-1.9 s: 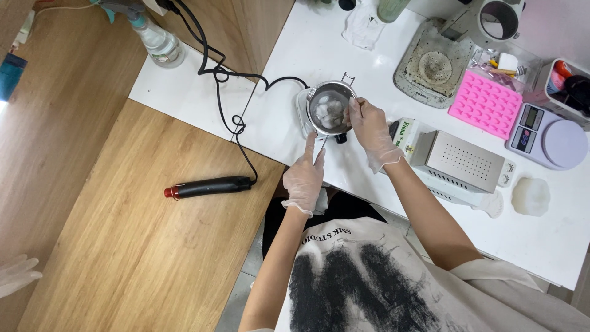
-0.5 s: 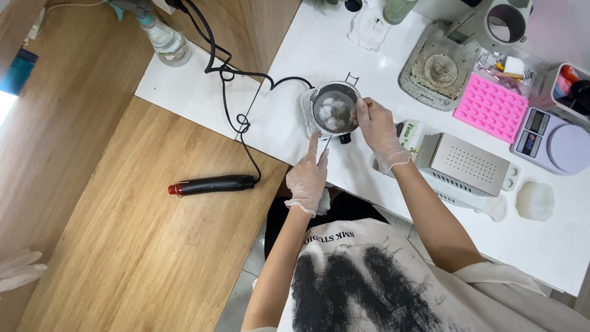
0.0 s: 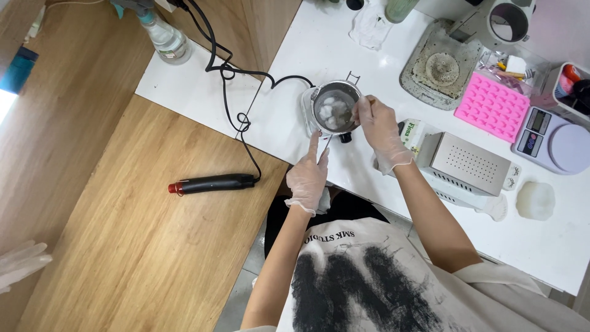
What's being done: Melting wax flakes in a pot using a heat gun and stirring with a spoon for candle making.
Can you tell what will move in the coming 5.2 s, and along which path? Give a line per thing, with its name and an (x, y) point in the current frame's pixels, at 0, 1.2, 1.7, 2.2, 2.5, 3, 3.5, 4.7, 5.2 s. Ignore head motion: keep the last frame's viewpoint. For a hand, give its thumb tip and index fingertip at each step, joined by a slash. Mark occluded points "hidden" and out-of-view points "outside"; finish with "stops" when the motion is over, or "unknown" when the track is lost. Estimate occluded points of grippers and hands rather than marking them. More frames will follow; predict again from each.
right hand: (360, 97)/(355, 112) (356, 100)/(352, 115) (356, 98)/(352, 112) (356, 102)/(354, 116) (356, 99)/(353, 113) (355, 104)/(353, 119) (361, 108)/(358, 122) (361, 97)/(359, 102) (347, 106)/(348, 103)

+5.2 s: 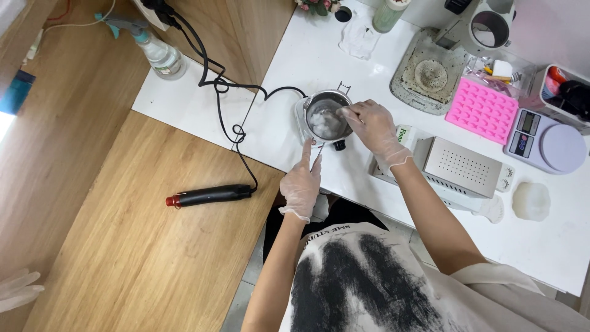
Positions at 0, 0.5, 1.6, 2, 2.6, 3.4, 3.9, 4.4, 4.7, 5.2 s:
black heat gun with red nozzle: (211, 195) (211, 195) (216, 195) (217, 197) (271, 92) (326, 57) (325, 59) (329, 58) (328, 58) (331, 53)
small gold stirring spoon: (346, 111) (347, 108) (350, 116) (347, 115) (358, 89) (349, 111) stops
left hand: (320, 158)/(308, 138) (321, 155)/(294, 131) (223, 204)/(215, 193) (229, 203)/(239, 189) (283, 54)/(258, 27) (338, 25)/(311, 21) (335, 29)/(310, 24) (339, 29)/(314, 23) (338, 30)/(314, 28) (345, 32)/(323, 28)
right hand: (343, 114)/(344, 111) (368, 103)/(355, 106) (375, 108)/(362, 114) (372, 106)/(359, 113) (386, 80)/(370, 88) (371, 98)/(353, 108) stops

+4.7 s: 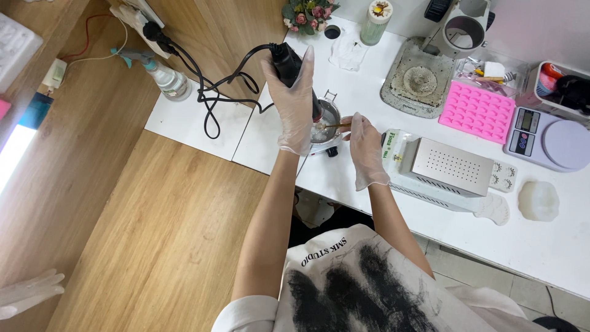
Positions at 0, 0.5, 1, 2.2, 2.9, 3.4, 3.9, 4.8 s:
black heat gun with red nozzle: (296, 79) (297, 74) (304, 74) (309, 73) (301, 78) (301, 81) (306, 81) (306, 85)
left hand: (309, 54)/(291, 55) (316, 56)/(297, 54) (327, 60)/(310, 56) (330, 61)/(311, 55) (320, 59)/(303, 57) (319, 65)/(303, 58) (326, 71)/(305, 59) (328, 72)/(306, 62)

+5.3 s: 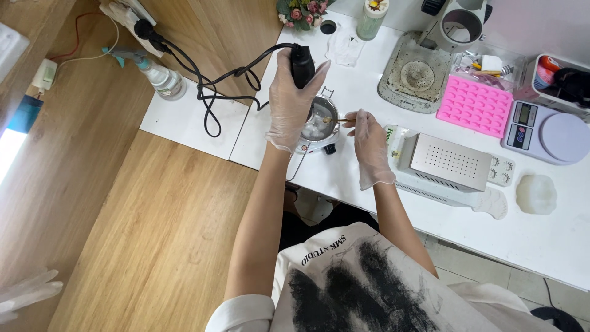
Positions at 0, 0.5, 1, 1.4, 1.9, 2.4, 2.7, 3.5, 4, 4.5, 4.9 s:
black heat gun with red nozzle: (303, 77) (298, 74) (302, 76) (296, 77) (299, 69) (302, 71) (303, 63) (309, 60) (309, 76) (305, 64) (316, 78)
left hand: (326, 65)/(300, 53) (314, 58)/(296, 52) (311, 52)/(291, 46) (312, 57)/(291, 52) (309, 48)/(290, 46) (309, 44)/(292, 42) (318, 41)/(298, 36) (328, 39)/(304, 33) (338, 57)/(309, 40) (328, 48)/(305, 37) (338, 54)/(315, 44)

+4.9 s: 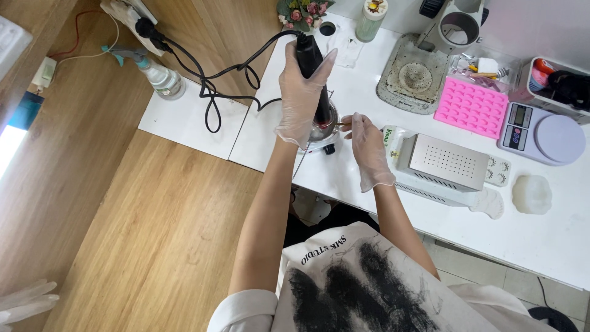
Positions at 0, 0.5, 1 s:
black heat gun with red nozzle: (314, 79) (307, 68) (306, 71)
left hand: (336, 56)/(313, 46) (329, 53)/(300, 41) (321, 47)/(298, 39)

